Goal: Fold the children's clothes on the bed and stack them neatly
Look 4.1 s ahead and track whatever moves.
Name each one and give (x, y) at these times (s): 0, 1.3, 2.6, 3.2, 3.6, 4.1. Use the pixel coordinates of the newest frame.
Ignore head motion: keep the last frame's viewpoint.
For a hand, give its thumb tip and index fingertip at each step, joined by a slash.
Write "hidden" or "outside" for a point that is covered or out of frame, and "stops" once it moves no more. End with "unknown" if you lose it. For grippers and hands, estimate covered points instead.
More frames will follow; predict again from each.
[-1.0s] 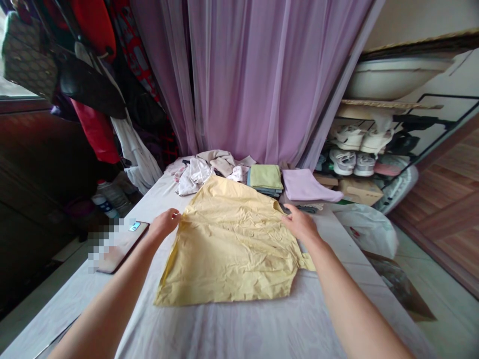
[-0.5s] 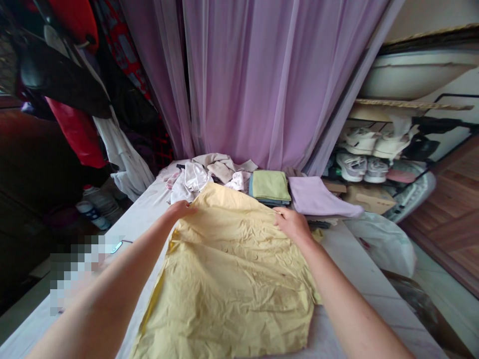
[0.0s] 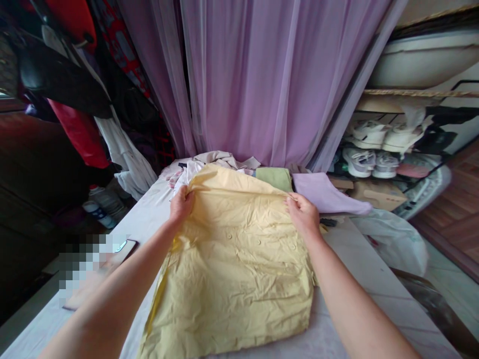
yellow child's dress with shoulder straps: (235, 261) (238, 259) (234, 259) (233, 261) (230, 255) (232, 249)
left hand: (193, 193)/(191, 191) (168, 262)/(171, 254) (173, 268)/(173, 262) (172, 270)/(173, 267) (161, 264)/(165, 265) (157, 269)/(170, 258)
right hand: (284, 199)/(283, 193) (241, 258)/(236, 252) (189, 222)/(186, 221) (187, 216)/(188, 216) (187, 208)/(190, 210) (180, 213)/(179, 209)

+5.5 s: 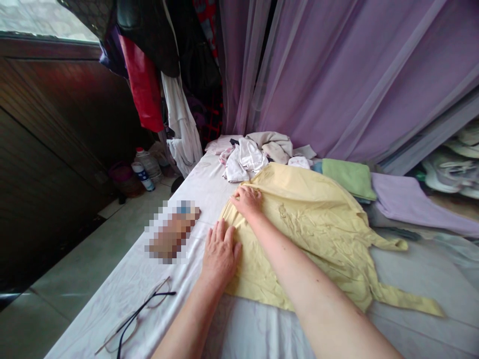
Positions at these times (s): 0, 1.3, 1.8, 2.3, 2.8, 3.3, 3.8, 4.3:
yellow child's dress with shoulder straps: (303, 234) (297, 240) (300, 237) (302, 242) (307, 232) (320, 247) (315, 245) (310, 247)
left hand: (236, 243)/(233, 229) (232, 235)/(226, 222) (234, 236)/(225, 220) (236, 288)/(229, 241) (220, 267)/(234, 247) (235, 260)/(233, 259) (254, 260)/(251, 257) (237, 274)/(231, 273)
right hand: (233, 197)/(235, 198) (346, 274)/(329, 263) (355, 310)/(336, 300) (361, 311)/(345, 301) (376, 298)/(360, 287) (403, 310)/(382, 303) (366, 281)/(366, 290) (364, 286)/(361, 289)

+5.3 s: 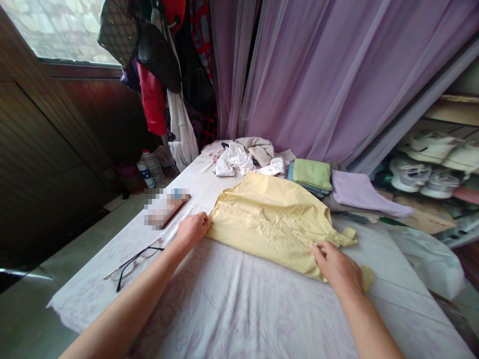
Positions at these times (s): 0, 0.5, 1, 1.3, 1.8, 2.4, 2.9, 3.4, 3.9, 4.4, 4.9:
left hand: (210, 220)/(205, 224) (209, 220)/(206, 223) (209, 232)/(204, 234) (209, 229)/(203, 235) (210, 231)/(206, 233) (206, 228)/(205, 229) (205, 226)/(205, 221) (204, 224)/(200, 229) (201, 224)/(201, 225) (215, 220)/(220, 221) (209, 216)/(215, 218)
right hand: (314, 244)/(316, 247) (238, 212)/(237, 205) (215, 211)/(216, 210) (217, 209)/(216, 210) (218, 206)/(218, 209) (219, 205)/(219, 208) (218, 203)/(221, 206) (219, 200)/(222, 203) (220, 199)/(223, 199) (223, 201)/(226, 204) (279, 262)/(278, 255)

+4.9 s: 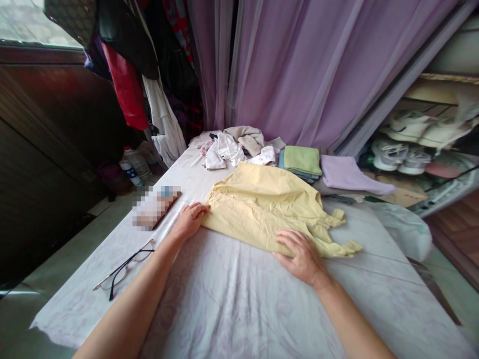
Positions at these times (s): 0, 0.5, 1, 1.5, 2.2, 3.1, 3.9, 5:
left hand: (202, 212)/(208, 213) (202, 214)/(210, 212) (202, 215)/(209, 211) (205, 210)/(205, 209) (205, 204)/(203, 207) (233, 216)/(227, 200) (223, 210)/(217, 196) (227, 210)/(221, 198)
right hand: (275, 250)/(273, 243) (307, 249)/(298, 246) (308, 233)/(306, 228) (301, 225)/(300, 227) (300, 218)/(300, 222) (294, 215)/(289, 209) (287, 231)/(286, 217) (316, 235)/(312, 226)

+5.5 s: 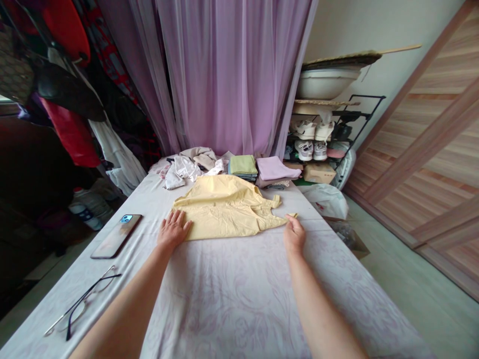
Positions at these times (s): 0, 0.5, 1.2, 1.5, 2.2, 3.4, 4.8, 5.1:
left hand: (189, 221)/(183, 212) (189, 221)/(184, 213) (188, 222)/(183, 213) (188, 223)/(183, 213) (239, 227)/(238, 216) (252, 224)/(257, 219) (264, 239)/(266, 225) (238, 227)/(239, 215)
right hand: (290, 223)/(284, 214) (265, 226)/(261, 223) (277, 224)/(273, 220) (287, 224)/(286, 218) (266, 220)/(266, 216) (288, 217)/(299, 212) (298, 214)/(303, 212) (285, 214)/(287, 207)

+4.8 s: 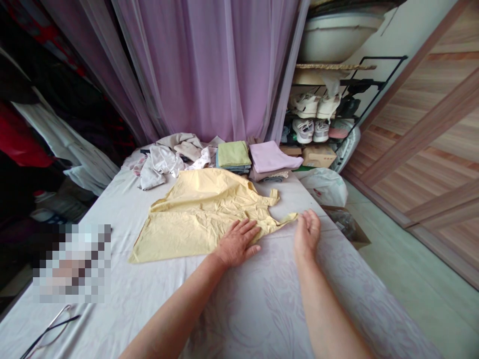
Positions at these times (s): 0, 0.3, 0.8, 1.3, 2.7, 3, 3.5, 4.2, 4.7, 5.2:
yellow child's dress with shoulder straps: (207, 213) (210, 212) (207, 214) (208, 214) (213, 222) (209, 220) (202, 216) (209, 224) stops
left hand: (260, 248)/(262, 228) (229, 235)/(230, 219) (192, 229)/(192, 214) (165, 218)/(163, 207) (182, 178)/(190, 171) (178, 168)/(180, 168) (159, 169)/(160, 171) (151, 238)/(157, 238) (153, 249)/(160, 249) (149, 251)/(156, 250)
right hand: (300, 214)/(304, 209) (285, 217)/(287, 207) (244, 206)/(238, 205) (242, 210)/(237, 212) (245, 185)/(243, 182) (247, 183)/(244, 182) (248, 188)/(245, 187) (253, 212)/(247, 213) (254, 214)/(249, 217) (253, 219)/(247, 220)

